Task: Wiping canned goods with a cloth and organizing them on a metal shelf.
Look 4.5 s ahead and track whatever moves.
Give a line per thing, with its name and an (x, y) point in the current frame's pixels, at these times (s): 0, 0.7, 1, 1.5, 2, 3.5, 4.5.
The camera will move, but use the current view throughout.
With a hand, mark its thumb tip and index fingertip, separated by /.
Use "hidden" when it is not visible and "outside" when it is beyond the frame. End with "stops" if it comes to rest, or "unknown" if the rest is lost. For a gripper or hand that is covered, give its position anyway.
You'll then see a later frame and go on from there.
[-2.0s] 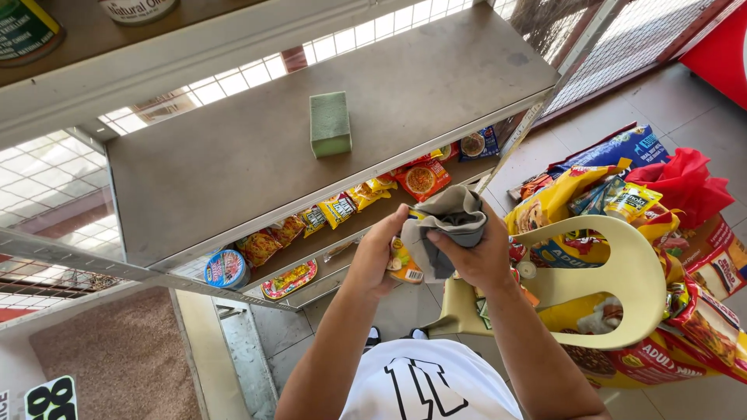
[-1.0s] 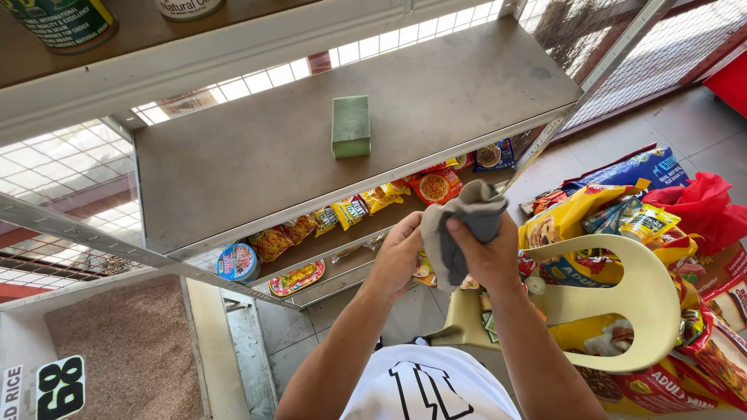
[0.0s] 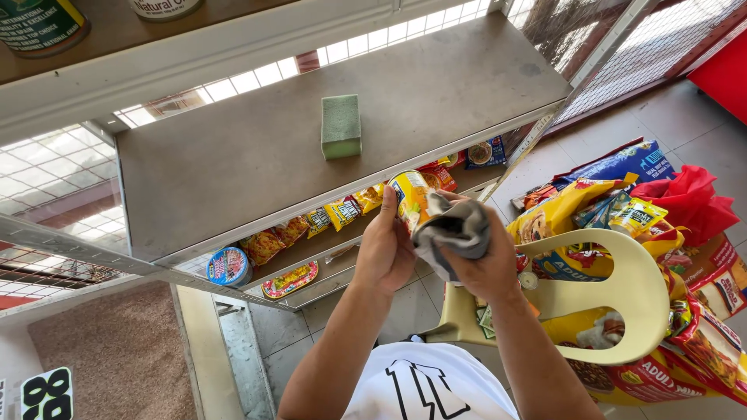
gray cleaning cloth: (453, 236) (457, 236) (500, 217) (490, 214) (480, 226) (478, 244) (502, 207)
yellow-labeled can: (416, 202) (425, 208) (414, 196) (430, 203) (437, 205) (466, 190) (475, 207)
left hand: (383, 186)/(416, 197) (394, 187)/(423, 194) (371, 182)/(416, 190) (398, 191)/(418, 184) (408, 188)/(432, 187) (489, 225)/(480, 156) (467, 196)/(481, 180)
right hand: (427, 239)/(451, 204) (429, 257)/(454, 208) (520, 211)/(520, 196) (472, 226)/(483, 211) (441, 247)/(466, 199) (480, 212)/(474, 210) (521, 188)/(507, 198)

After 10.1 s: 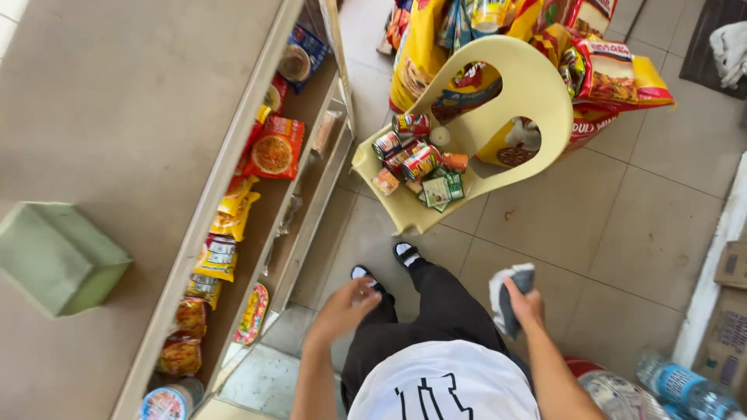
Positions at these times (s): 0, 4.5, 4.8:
gray cleaning cloth: (511, 296) hidden outside
green Gold Cup sardine can: hidden (450, 251) (434, 332)
left hand: (376, 296)/(370, 279) (451, 261)/(450, 256) (439, 351)/(442, 326)

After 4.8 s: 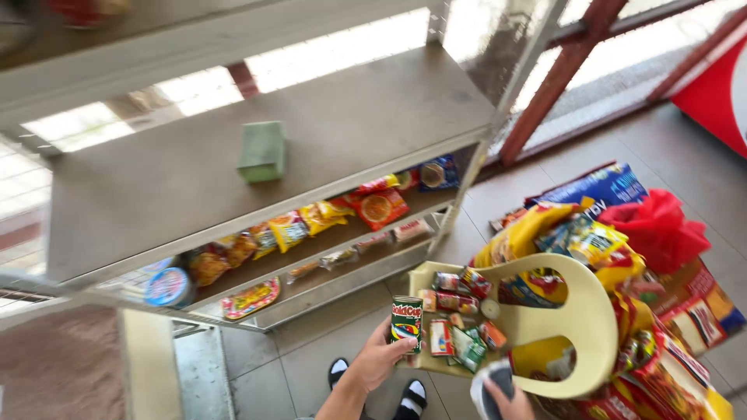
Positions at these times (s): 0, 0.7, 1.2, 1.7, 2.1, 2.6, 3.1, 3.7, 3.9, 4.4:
gray cleaning cloth: (494, 387) (397, 322) (361, 330) (290, 337) (201, 405) (327, 284) (197, 320) (240, 281) (324, 221) (302, 252)
green Gold Cup sardine can: (406, 324) (369, 370) (332, 373) (278, 387) (257, 347) (231, 298) (238, 304) (246, 311) (238, 296) (237, 284)
left hand: (413, 342)/(414, 317) (346, 346)/(379, 348) (318, 336)/(341, 334) (262, 351)/(287, 328) (229, 335)/(252, 297) (188, 289)/(234, 267) (190, 302)/(217, 234) (221, 287)/(236, 251) (193, 288)/(219, 246) (242, 341)/(221, 241)
right hand: (489, 384)/(494, 388) (386, 319)/(405, 292) (337, 312)/(363, 299) (255, 328)/(307, 297) outside/(164, 352) (369, 231)/(321, 199) (193, 351)/(212, 238) (199, 282)/(229, 256) (307, 195)/(331, 177) (345, 228)/(310, 234)

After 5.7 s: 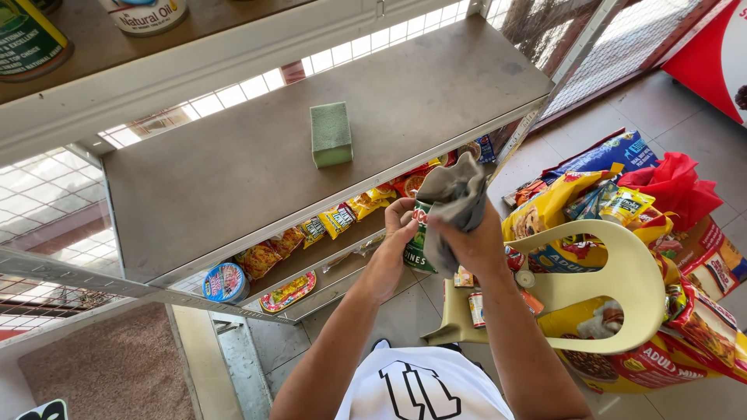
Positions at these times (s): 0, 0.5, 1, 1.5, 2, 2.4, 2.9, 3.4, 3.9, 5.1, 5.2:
gray cleaning cloth: (453, 208) (489, 201) (458, 221) (433, 233) (442, 228) (440, 231) (480, 214) (439, 234) (448, 209) (424, 236) (421, 239)
green Gold Cup sardine can: (423, 237) (413, 232) (419, 227) (412, 221) (422, 230) (423, 229) (410, 229) (414, 240) (420, 238) (406, 228) (405, 228)
left hand: (411, 220)/(413, 200) (396, 216)/(421, 201) (406, 221)/(407, 196) (391, 209)/(413, 190) (394, 215)/(425, 204) (399, 219)/(425, 207) (387, 212)/(417, 215) (402, 208)/(428, 219) (398, 214)/(426, 211) (390, 208)/(424, 216) (387, 209)/(413, 202)
right hand: (423, 222)/(447, 199) (522, 167)/(494, 170) (436, 269)/(434, 231) (403, 275)/(438, 188) (401, 270)/(438, 198) (406, 262)/(441, 196) (516, 182)/(491, 197) (410, 248)/(436, 208) (424, 216)/(448, 195) (496, 282)/(441, 182) (453, 264)/(434, 187)

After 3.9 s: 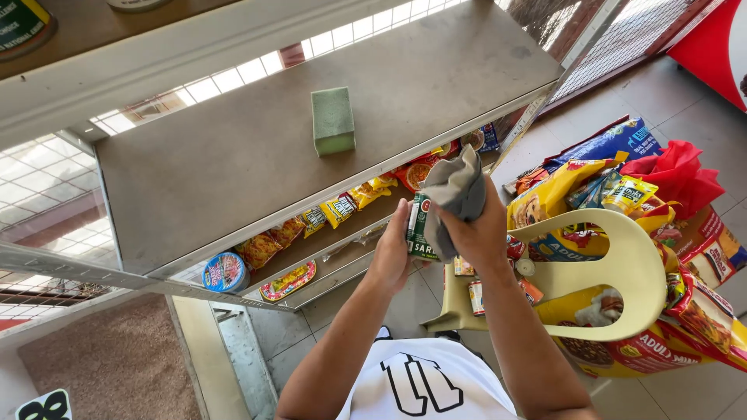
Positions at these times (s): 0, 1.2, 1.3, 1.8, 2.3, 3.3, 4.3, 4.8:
gray cleaning cloth: (454, 198) (431, 227) (427, 230) (426, 223) (460, 207) (465, 191) (489, 195) (438, 235)
green Gold Cup sardine can: (424, 228) (410, 218) (409, 218) (406, 215) (427, 238) (428, 226) (428, 239) (416, 228)
left hand: (403, 203)/(430, 200) (395, 197)/(429, 206) (392, 198)/(418, 191) (388, 193)/(422, 190) (396, 208)/(434, 207) (405, 208)/(431, 194) (401, 213)/(435, 222) (401, 214)/(421, 207)
right hand: (429, 206)/(454, 184) (504, 275)/(448, 171) (460, 256)/(441, 176) (401, 272)/(436, 175) (435, 204)/(457, 190) (445, 198)/(462, 192) (477, 179)/(483, 189) (422, 260)/(455, 188)

